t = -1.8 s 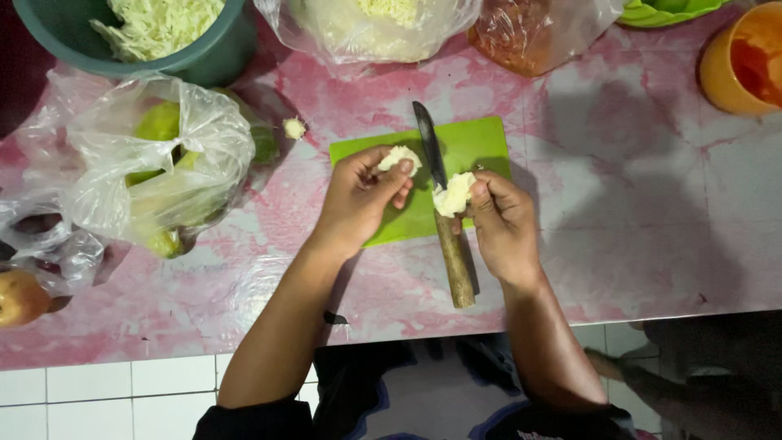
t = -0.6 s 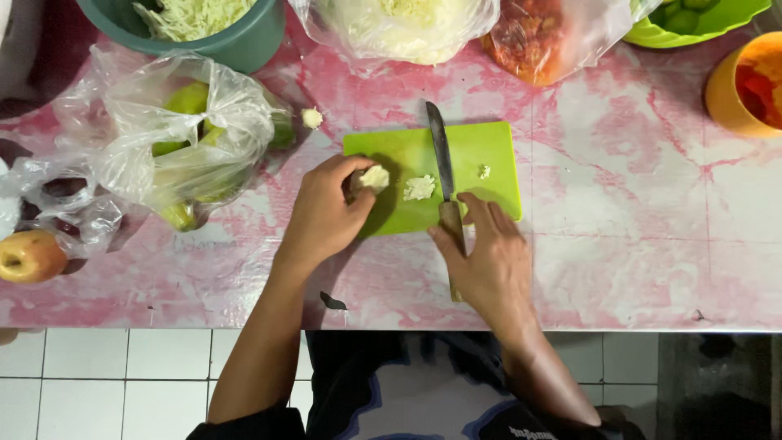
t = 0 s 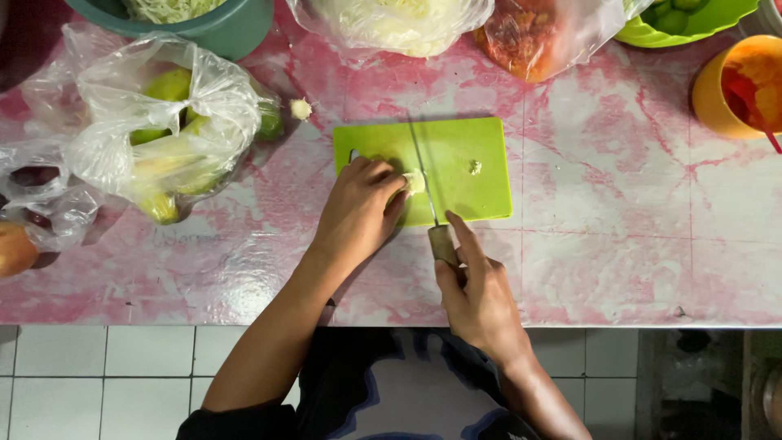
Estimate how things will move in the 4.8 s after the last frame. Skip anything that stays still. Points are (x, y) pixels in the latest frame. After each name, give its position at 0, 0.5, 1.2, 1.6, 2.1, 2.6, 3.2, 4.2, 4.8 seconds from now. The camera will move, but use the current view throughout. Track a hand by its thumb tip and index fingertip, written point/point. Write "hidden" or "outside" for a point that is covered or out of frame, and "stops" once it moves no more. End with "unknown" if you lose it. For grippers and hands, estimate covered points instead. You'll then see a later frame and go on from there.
wooden-handled knife: (435, 220) (421, 216) (415, 215) (415, 213) (426, 214) (421, 216) (466, 218) (453, 218) (451, 213)
smaller pale cabbage piece: (414, 182) (415, 178) (409, 178) (411, 181) (414, 181) (424, 182) (437, 172) stops
larger pale cabbage piece: (362, 175) (352, 163) stops
left hand: (405, 199)/(404, 190) (406, 201)/(407, 188) (406, 198)/(407, 189) (405, 199)/(407, 185) (402, 200)/(406, 185) (406, 201)/(406, 192) (431, 187)/(432, 166) (430, 171)/(433, 161) (430, 167)/(431, 159)
right hand: (441, 264)/(450, 212) (425, 264)/(432, 221) (420, 263)/(427, 218) (419, 260)/(425, 217) (427, 265)/(438, 218) (422, 260)/(432, 218) (467, 259)/(474, 219) (446, 264)/(462, 222) (444, 264)/(462, 206)

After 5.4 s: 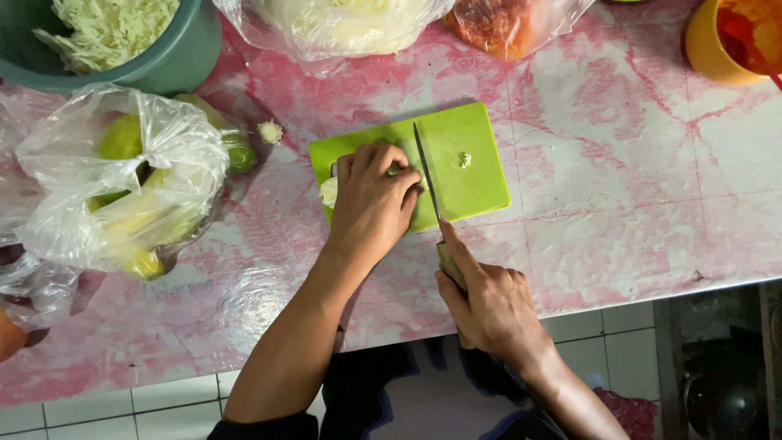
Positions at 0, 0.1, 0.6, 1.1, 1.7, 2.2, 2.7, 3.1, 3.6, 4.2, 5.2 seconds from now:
wooden-handled knife: (440, 225) (440, 225) (439, 225) (441, 228) (439, 229) (433, 226) (434, 225) (431, 220) (439, 215) (444, 205) (462, 217)
right hand: (441, 277)/(447, 219) (440, 276)/(444, 221) (434, 270)/(440, 214) (443, 278)/(448, 220) (441, 280)/(447, 222) (430, 273)/(438, 213) (426, 275)/(441, 214) (420, 266)/(438, 208) (430, 260)/(448, 203) (438, 252)/(453, 193) (457, 263)/(473, 204)

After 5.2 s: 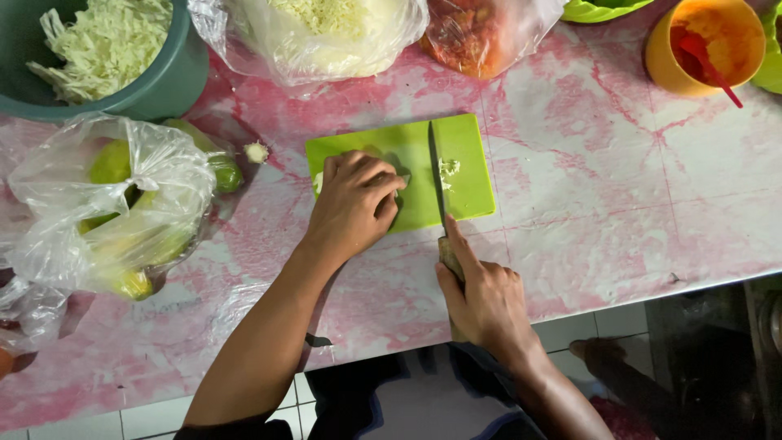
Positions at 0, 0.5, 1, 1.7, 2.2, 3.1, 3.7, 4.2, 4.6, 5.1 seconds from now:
wooden-handled knife: (444, 225) (427, 231) (424, 226) (423, 225) (418, 224) (417, 225) (416, 229) (415, 225) (413, 224) (413, 212)
right hand: (441, 269)/(453, 212) (428, 276)/(430, 221) (424, 271)/(428, 217) (423, 270)/(431, 214) (414, 265)/(422, 211) (414, 268)/(422, 213) (412, 273)/(424, 214) (415, 269)/(421, 211) (411, 270)/(420, 211) (411, 254)/(419, 196)

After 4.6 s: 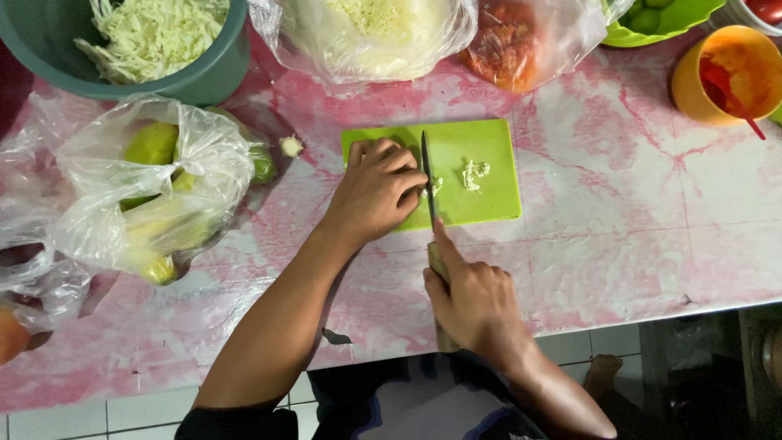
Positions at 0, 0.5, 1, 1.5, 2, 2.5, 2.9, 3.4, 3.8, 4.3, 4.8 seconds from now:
wooden-handled knife: (434, 230) (434, 218) (434, 222) (431, 226) (437, 231) (432, 221) (427, 228) (449, 228) (468, 230) (460, 225) (455, 225)
left hand: (417, 195)/(421, 185) (416, 195)/(417, 188) (415, 195)/(419, 186) (416, 196)/(418, 184) (419, 198)/(418, 191) (418, 211)/(416, 199) (416, 205)/(415, 200) (414, 203)/(412, 181) (420, 203)/(416, 182) (425, 206)/(429, 200) (428, 204)/(433, 198)
right hand: (429, 274)/(441, 217) (429, 259)/(441, 203) (430, 264)/(442, 208) (427, 269)/(437, 215) (432, 274)/(443, 219) (429, 263)/(438, 208) (423, 269)/(436, 214) (447, 267)/(457, 214) (469, 269)/(474, 221) (461, 266)/(468, 218) (458, 265)/(461, 217)

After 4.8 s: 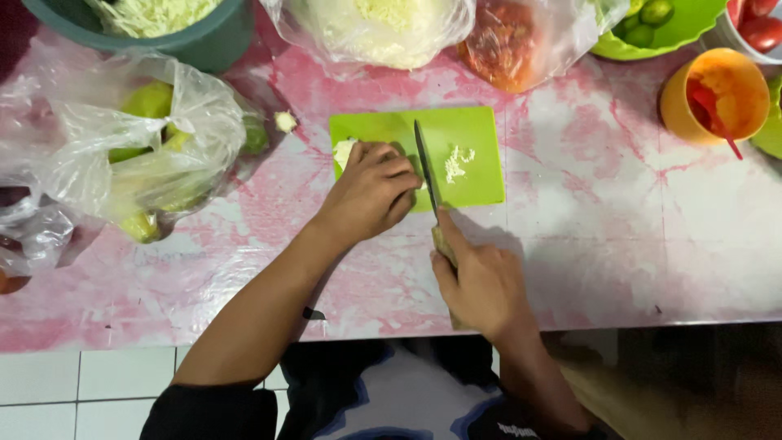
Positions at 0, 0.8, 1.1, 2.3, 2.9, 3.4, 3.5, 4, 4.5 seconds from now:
wooden-handled knife: (436, 218) (431, 208) (432, 212) (428, 215) (425, 210) (425, 217) (422, 216) (427, 217) (418, 214)
right hand: (436, 257)/(443, 210) (429, 246)/(437, 199) (430, 251)/(436, 199) (422, 252)/(433, 203) (418, 248)/(428, 198) (426, 259)/(432, 210) (416, 255)/(424, 204) (428, 258)/(433, 208) (415, 257)/(422, 202)

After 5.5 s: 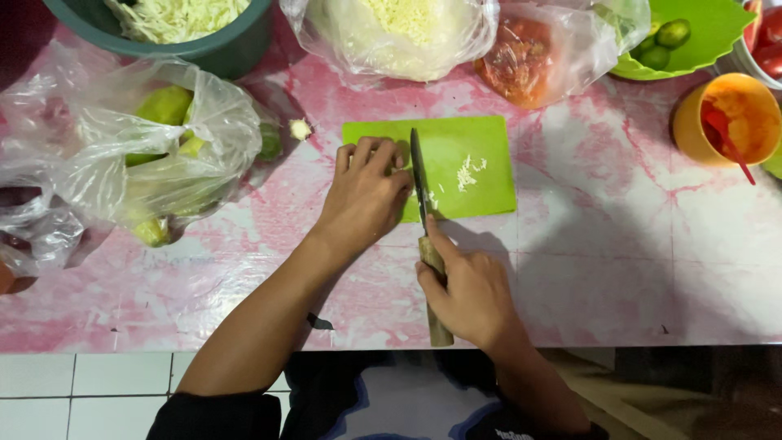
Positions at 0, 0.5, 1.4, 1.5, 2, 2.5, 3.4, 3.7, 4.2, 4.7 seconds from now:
wooden-handled knife: (425, 227) (422, 219) (417, 221) (423, 226) (456, 217) (425, 217) (464, 217) (454, 226) (431, 225) (431, 225)
smaller pale cabbage piece: hidden hidden hidden hidden hidden hidden (389, 174) (388, 176) (414, 194) (417, 191)
left hand: (404, 191)/(405, 186) (405, 195)/(404, 189) (404, 195)/(402, 189) (407, 197)/(406, 190) (417, 194)/(416, 184) (416, 198)/(415, 188) (384, 191)/(386, 171) (381, 187)/(386, 164) (406, 198)/(404, 193) (401, 196)/(408, 186)
right hand: (421, 268)/(431, 217) (417, 257)/(428, 206) (410, 264)/(422, 211) (422, 264)/(429, 214) (455, 258)/(463, 211) (420, 260)/(429, 211) (456, 256)/(467, 211) (456, 265)/(461, 221) (430, 264)/(435, 221) (430, 266)/(436, 217)

